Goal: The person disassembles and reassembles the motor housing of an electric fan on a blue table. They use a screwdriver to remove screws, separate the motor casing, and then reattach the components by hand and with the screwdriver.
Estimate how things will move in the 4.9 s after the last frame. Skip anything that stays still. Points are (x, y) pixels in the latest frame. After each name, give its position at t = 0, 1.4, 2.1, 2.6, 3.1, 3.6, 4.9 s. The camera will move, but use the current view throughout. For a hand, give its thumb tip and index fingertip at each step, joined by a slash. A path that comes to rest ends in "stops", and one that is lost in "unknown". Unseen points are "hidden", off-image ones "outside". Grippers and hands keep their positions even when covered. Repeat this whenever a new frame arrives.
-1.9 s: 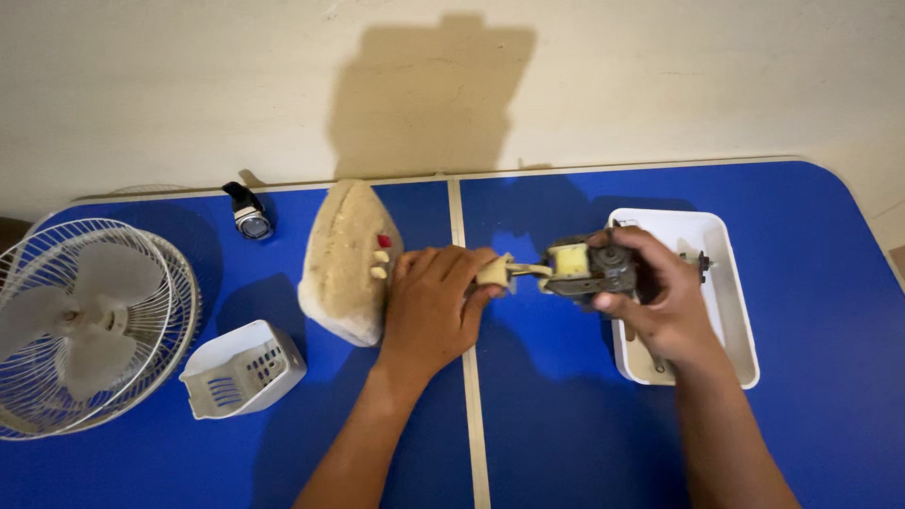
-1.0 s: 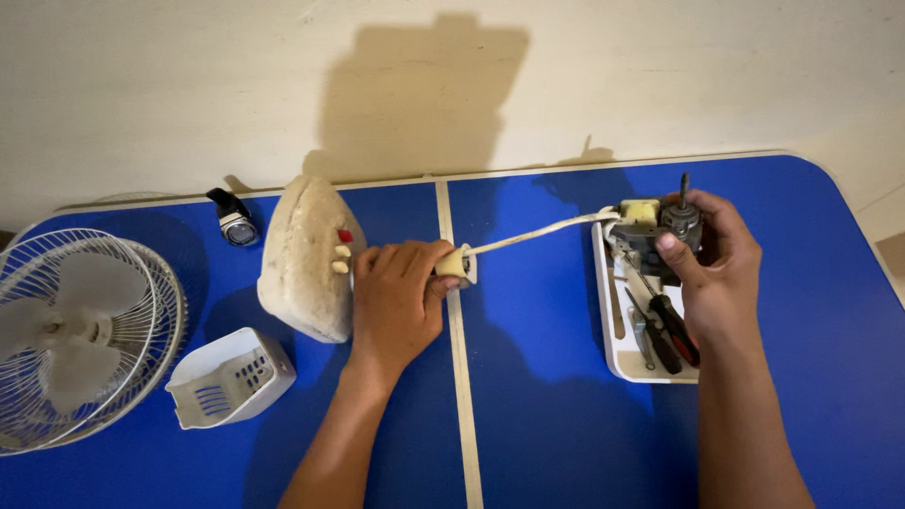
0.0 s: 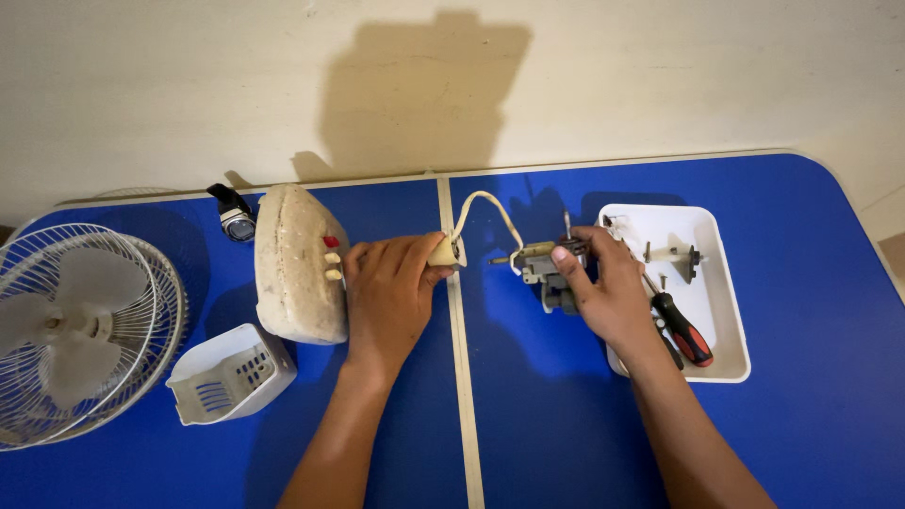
cream fan base with neck: (304, 266) (333, 265) stops
wooden-handled paintbrush: (620, 293) (620, 293) (620, 293) (627, 275) (649, 241) (690, 247) (688, 231)
flat metal link strip: (644, 340) (644, 340) (644, 340) (644, 340) (644, 340) (644, 340) (625, 299)
red and black screwdriver: (679, 325) (679, 325) (663, 273) (676, 287) (688, 301) (701, 314) (701, 314)
left hand: (452, 267)/(436, 236) (494, 265)/(489, 231) (553, 314)/(558, 276) (556, 320)/(566, 278) stops
right hand: (555, 253)/(570, 238) (667, 266)/(658, 253) (660, 280)/(652, 268) (620, 312)/(626, 299) (645, 274)/(651, 263) (694, 265)/(699, 252) (644, 301)/(634, 282)

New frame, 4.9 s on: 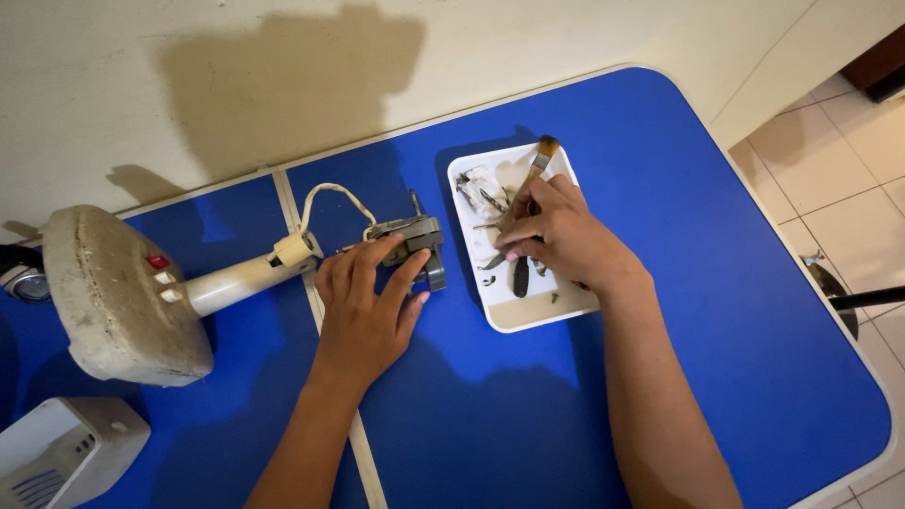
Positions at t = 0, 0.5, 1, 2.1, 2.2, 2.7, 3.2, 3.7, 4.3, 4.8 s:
flat metal link strip: (498, 259) (523, 225) (526, 226) (486, 207) (471, 209) (478, 213) (487, 231) (492, 231) (492, 229) (487, 226)
crumpled stained tissue: (481, 191) (481, 191) (481, 191) (495, 187) (492, 189) (511, 175) (499, 248) (500, 273) (501, 277) (494, 266)
left hand: (426, 299)/(425, 256) (442, 296)/(436, 251) (508, 246)/(505, 233) (465, 233)/(460, 227) (460, 231)/(454, 224) (468, 236)/(465, 231) (472, 244)/(469, 238) stops
right hand: (511, 258)/(498, 241) (533, 224)/(529, 200) (534, 235)/(529, 213) (512, 211)/(514, 179) (497, 218)/(497, 179) (535, 186)/(531, 178) (517, 278)/(507, 254) (535, 303)/(505, 292) (540, 299)/(497, 285) (530, 295)/(493, 271)

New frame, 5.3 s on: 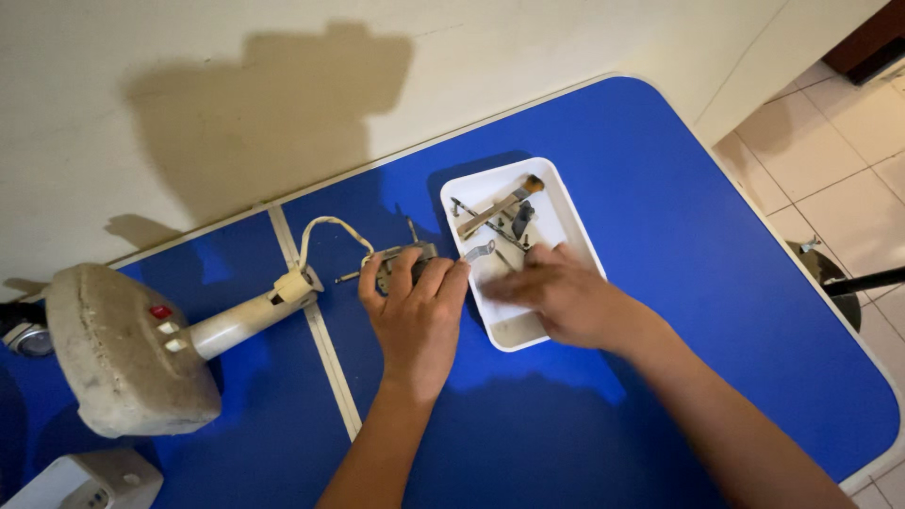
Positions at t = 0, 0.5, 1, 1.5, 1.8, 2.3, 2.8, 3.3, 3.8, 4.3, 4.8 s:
crumpled stained tissue: (489, 288) (491, 280) (490, 270) (503, 274) stops
red and black screwdriver: (515, 242) (515, 242) (515, 242) (554, 263) (588, 241) (573, 229) (618, 219) (632, 251) (642, 249) (642, 244) (637, 240)
left hand: (458, 270)/(463, 263) (461, 276)/(464, 264) (465, 270)/(462, 262) (465, 270)/(463, 265) (464, 265)/(462, 265) (461, 266)/(459, 261) (472, 269)/(472, 265) (473, 270)/(471, 261) (511, 226)/(507, 193) (513, 214)/(519, 209) (479, 208)/(483, 209)
right hand: (541, 311)/(488, 294) (538, 300)/(486, 280) (518, 302)/(491, 278) (543, 280)/(549, 253) (576, 256)/(576, 228) (572, 249)/(561, 217) (618, 229)/(604, 206) (628, 251)/(610, 234) (642, 267)/(629, 242) (641, 263)/(626, 241) (631, 253)/(628, 223)

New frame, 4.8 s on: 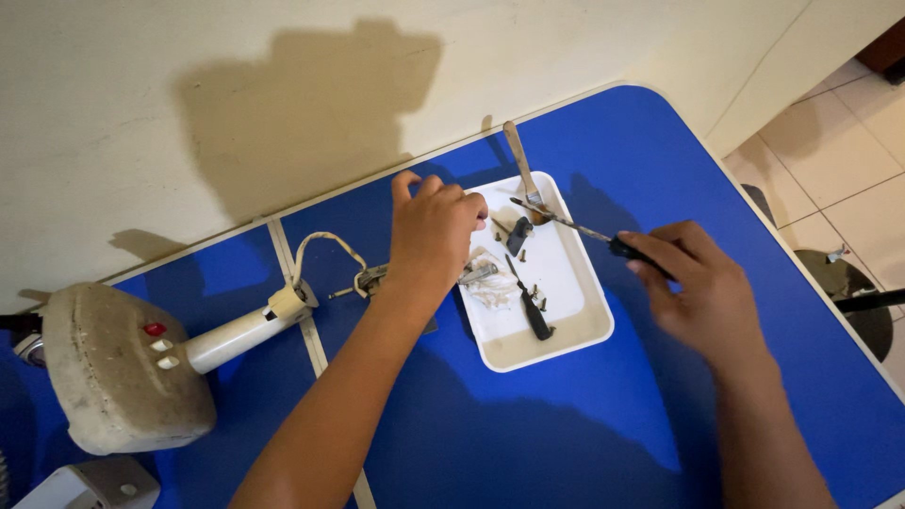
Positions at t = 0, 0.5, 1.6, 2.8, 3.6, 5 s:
red and black screwdriver: (632, 253) (612, 257) (603, 256) (554, 306) stops
tiny metal fastener: hidden hidden hidden (556, 269) (535, 277) (245, 453)
left hand: (475, 219)/(479, 219) (480, 225)/(478, 215) (490, 229)/(492, 237) (553, 275)/(543, 266) (534, 278)/(531, 270) (268, 448)/(251, 442)
right hand: (629, 263)/(625, 233) (610, 265)/(606, 241) (596, 264)/(597, 239) (561, 278)/(564, 266) (560, 275)/(562, 262) (318, 398)/(308, 392)

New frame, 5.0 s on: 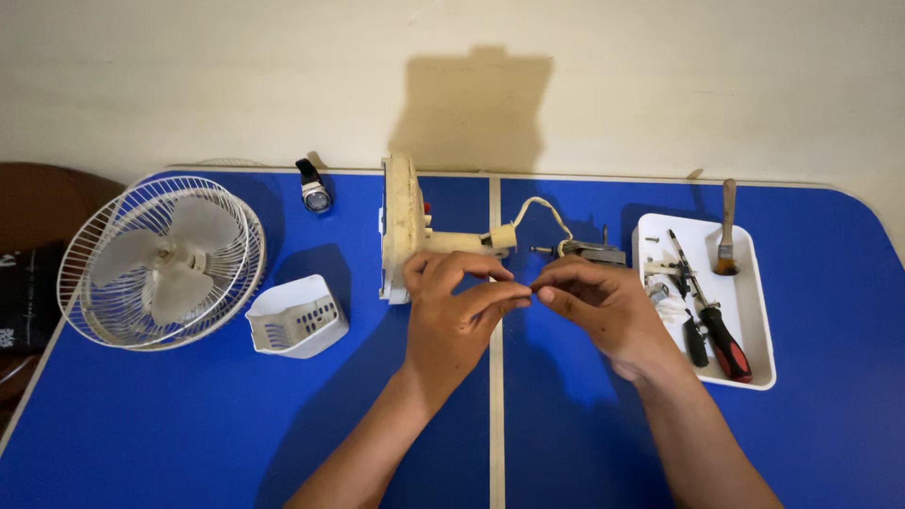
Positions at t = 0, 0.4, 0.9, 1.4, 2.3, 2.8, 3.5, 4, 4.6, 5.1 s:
tiny metal fastener: (530, 291) (524, 299) (514, 293) (429, 313) (259, 354) (172, 388) (163, 385) stops
left hand: (528, 302)/(524, 291) (520, 306)/(513, 298) (484, 314)/(473, 285) (413, 335)/(405, 317) (252, 374)/(239, 366) (165, 395)/(155, 390) (324, 371)/(328, 356) (567, 348)/(571, 332) (635, 283)/(648, 268) (627, 288)/(644, 273)
right hand: (544, 297)/(536, 290) (532, 304)/(526, 297) (524, 294)/(519, 286) (446, 308)/(430, 305) (326, 327)/(322, 324) (293, 349)/(281, 338) (443, 327)/(432, 305) (628, 317)/(626, 298) (664, 307)/(667, 283) (663, 309)/(662, 281)

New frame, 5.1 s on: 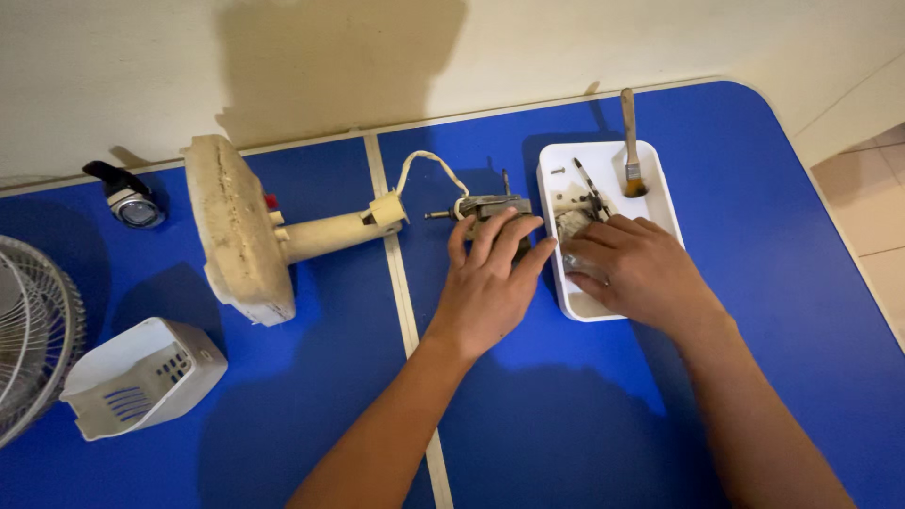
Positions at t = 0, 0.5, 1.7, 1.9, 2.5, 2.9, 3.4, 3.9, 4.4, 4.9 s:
cream fan base with neck: (245, 230) (245, 230) (219, 235) (238, 220) (306, 214) (296, 218) stops
flat metal link strip: hidden (581, 220) (454, 226) (449, 230) (486, 238) (484, 233) (494, 238) stops
left hand: (534, 267)/(550, 246) (530, 258)/(523, 209) (395, 231)/(386, 191) (407, 233)/(401, 191) (455, 274)/(458, 226) (450, 278)/(460, 232) (462, 288)/(468, 244) (455, 280)/(463, 237) (465, 286)/(472, 240) (469, 287)/(475, 241)
right hand: (576, 281)/(571, 250) (595, 236)/(598, 208) (470, 228)/(470, 214) (477, 246)/(472, 225) (514, 244)/(503, 231) (518, 246)/(505, 237) (525, 243)/(511, 245) (521, 253)/(514, 255) (500, 256)/(502, 248) (506, 250)/(505, 249)

